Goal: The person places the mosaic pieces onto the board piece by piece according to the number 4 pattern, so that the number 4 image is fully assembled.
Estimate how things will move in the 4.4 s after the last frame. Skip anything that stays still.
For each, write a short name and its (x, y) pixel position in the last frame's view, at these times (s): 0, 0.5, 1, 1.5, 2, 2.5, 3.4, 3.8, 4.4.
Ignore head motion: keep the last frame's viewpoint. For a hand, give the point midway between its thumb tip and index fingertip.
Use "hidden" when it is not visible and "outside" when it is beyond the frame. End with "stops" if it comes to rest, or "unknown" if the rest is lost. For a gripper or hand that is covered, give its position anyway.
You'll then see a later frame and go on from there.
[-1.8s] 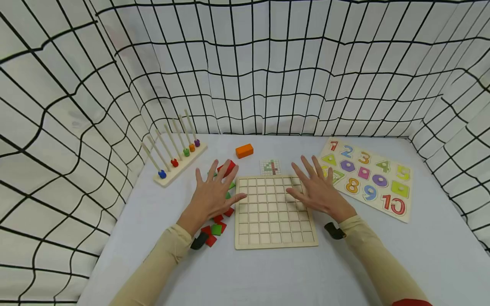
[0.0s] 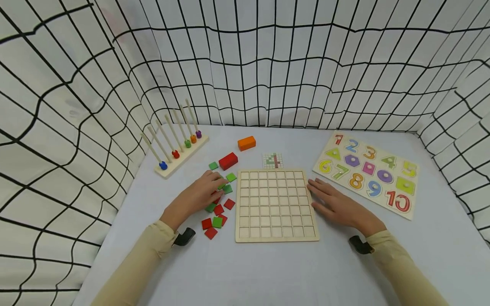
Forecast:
green square mosaic tile: (227, 189) (227, 189) (226, 188) (240, 182) (257, 177) (275, 175) (282, 174) stops
left hand: (217, 189) (222, 191) (221, 190) (233, 183) (251, 179) (269, 176) (275, 177) (275, 178) (270, 177)

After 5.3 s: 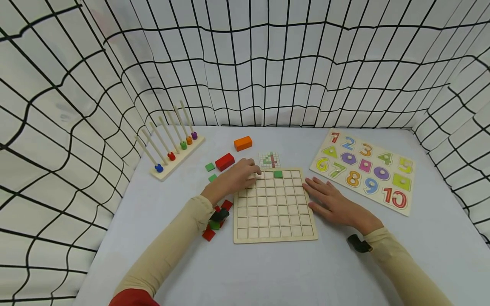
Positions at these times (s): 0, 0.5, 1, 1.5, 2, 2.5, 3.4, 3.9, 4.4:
green square mosaic tile: (213, 178) (213, 178) (213, 177) (213, 177) (212, 179) (217, 176) (246, 173) (260, 173) (268, 179)
left hand: (249, 178) (234, 176) (218, 179) (209, 179) (208, 182) (211, 179) (240, 176) (253, 176) (261, 181)

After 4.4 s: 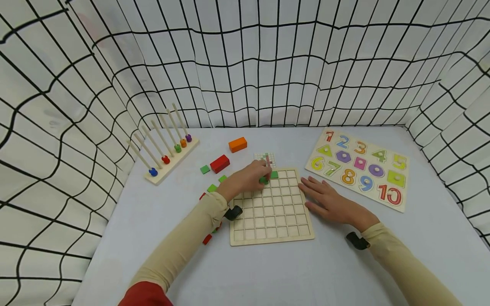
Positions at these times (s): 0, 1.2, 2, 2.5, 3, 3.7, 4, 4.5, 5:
light green square mosaic tile: (223, 178) (223, 178) (223, 178) (223, 178) (223, 178) (224, 180) (227, 181) (235, 184) (247, 187)
left hand: (256, 182) (257, 184) (240, 182) (224, 183) (217, 183) (218, 182) (221, 183) (228, 185) (239, 189)

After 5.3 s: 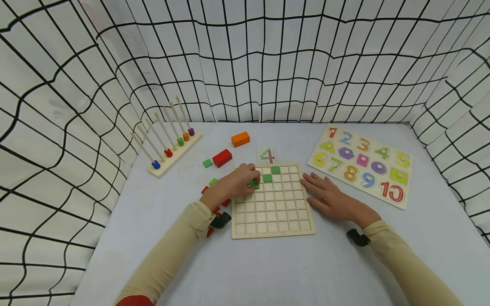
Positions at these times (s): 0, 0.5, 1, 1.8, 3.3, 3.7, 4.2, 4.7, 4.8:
left hand: (246, 186) (250, 189) (251, 189) (247, 187) (218, 187) (211, 185) (210, 185) (214, 188) (215, 189)

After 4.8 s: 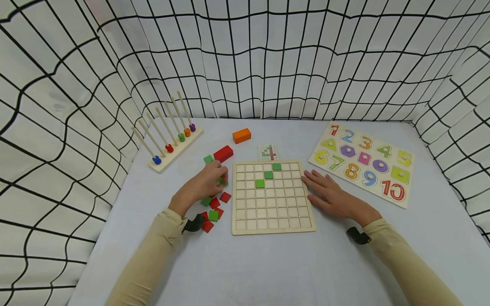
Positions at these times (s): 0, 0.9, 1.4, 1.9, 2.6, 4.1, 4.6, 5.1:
light green square mosaic tile: (222, 180) (241, 186) (249, 190) stops
left hand: (216, 185) (233, 190) (241, 193) (243, 196) (243, 194) (213, 182) (202, 197) (196, 206)

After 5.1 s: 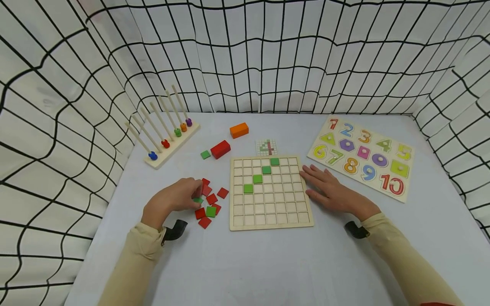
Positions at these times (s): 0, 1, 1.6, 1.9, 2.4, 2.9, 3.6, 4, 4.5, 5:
green square mosaic tile: (198, 200) (199, 195) (213, 193) (220, 192) (237, 194) (247, 199) stops
left hand: (192, 202) (195, 199) (208, 197) (215, 196) (230, 197) (240, 201) (242, 200) (242, 200) (232, 201) (221, 204)

